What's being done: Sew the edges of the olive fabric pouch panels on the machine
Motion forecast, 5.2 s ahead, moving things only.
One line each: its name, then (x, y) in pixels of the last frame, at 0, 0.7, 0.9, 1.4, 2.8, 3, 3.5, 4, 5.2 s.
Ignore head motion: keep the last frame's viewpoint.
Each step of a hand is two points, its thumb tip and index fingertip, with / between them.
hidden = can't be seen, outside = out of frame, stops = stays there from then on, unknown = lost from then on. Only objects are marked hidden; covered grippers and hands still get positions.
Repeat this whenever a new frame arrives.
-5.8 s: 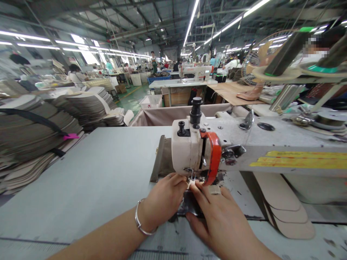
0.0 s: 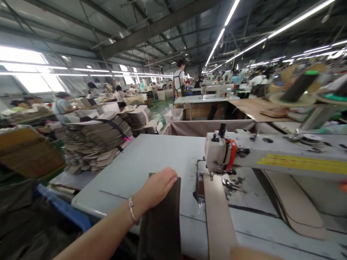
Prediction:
olive fabric pouch panel: (163, 220) (196, 211) (198, 209) (200, 210) (202, 220) (200, 219) (202, 219) (201, 218) (198, 188)
beige rounded panel: (219, 218) (224, 213) (225, 212) (227, 212) (229, 225) (230, 222) (229, 217) (226, 214) (222, 204)
left hand: (174, 177)/(176, 181) (210, 178)/(210, 181) (209, 177)/(210, 180) (209, 176)/(210, 178) (210, 199)/(215, 190) (212, 194)/(215, 183) (213, 195)/(215, 183) (212, 194)/(215, 183) (213, 222)/(218, 219)

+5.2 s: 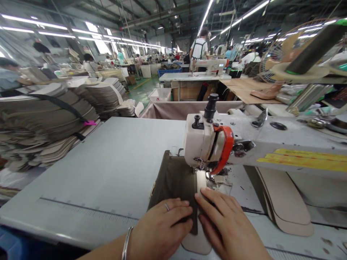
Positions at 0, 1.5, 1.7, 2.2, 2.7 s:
olive fabric pouch panel: (175, 186) (174, 152) (174, 150) stops
beige rounded panel: (201, 213) (199, 177) (197, 174) stops
left hand: (188, 232)/(195, 225) (193, 183)/(195, 181) (190, 180)/(194, 177) (190, 178)/(193, 176) (189, 172)/(193, 175)
right hand: (207, 217)/(197, 197) (201, 199)/(196, 179) (200, 195)/(197, 176) (200, 194)/(196, 176) (200, 192)/(196, 175)

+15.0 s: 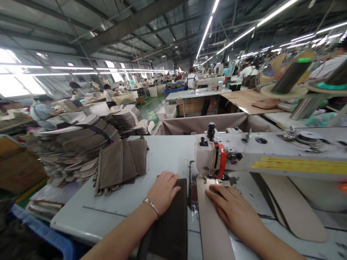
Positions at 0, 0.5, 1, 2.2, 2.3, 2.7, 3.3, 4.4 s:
olive fabric pouch panel: (170, 224) (192, 226) (194, 222) (194, 220) (194, 217) (193, 232) (194, 229) (190, 197)
beige rounded panel: (213, 220) (220, 231) (222, 229) (224, 239) (223, 240) (220, 231) (220, 228) (216, 218)
left hand: (178, 188)/(180, 182) (201, 187)/(202, 186) (204, 182)/(204, 183) outside (209, 259)/(217, 256) (205, 203)/(207, 189) (205, 202)/(208, 188) (208, 243)/(216, 239)
right hand: (219, 204)/(208, 193) (217, 201)/(209, 187) (217, 202)/(208, 186) (224, 231)/(212, 212) (224, 231)/(212, 212) (225, 231)/(211, 212) (224, 227)/(211, 210) (223, 225)/(211, 209)

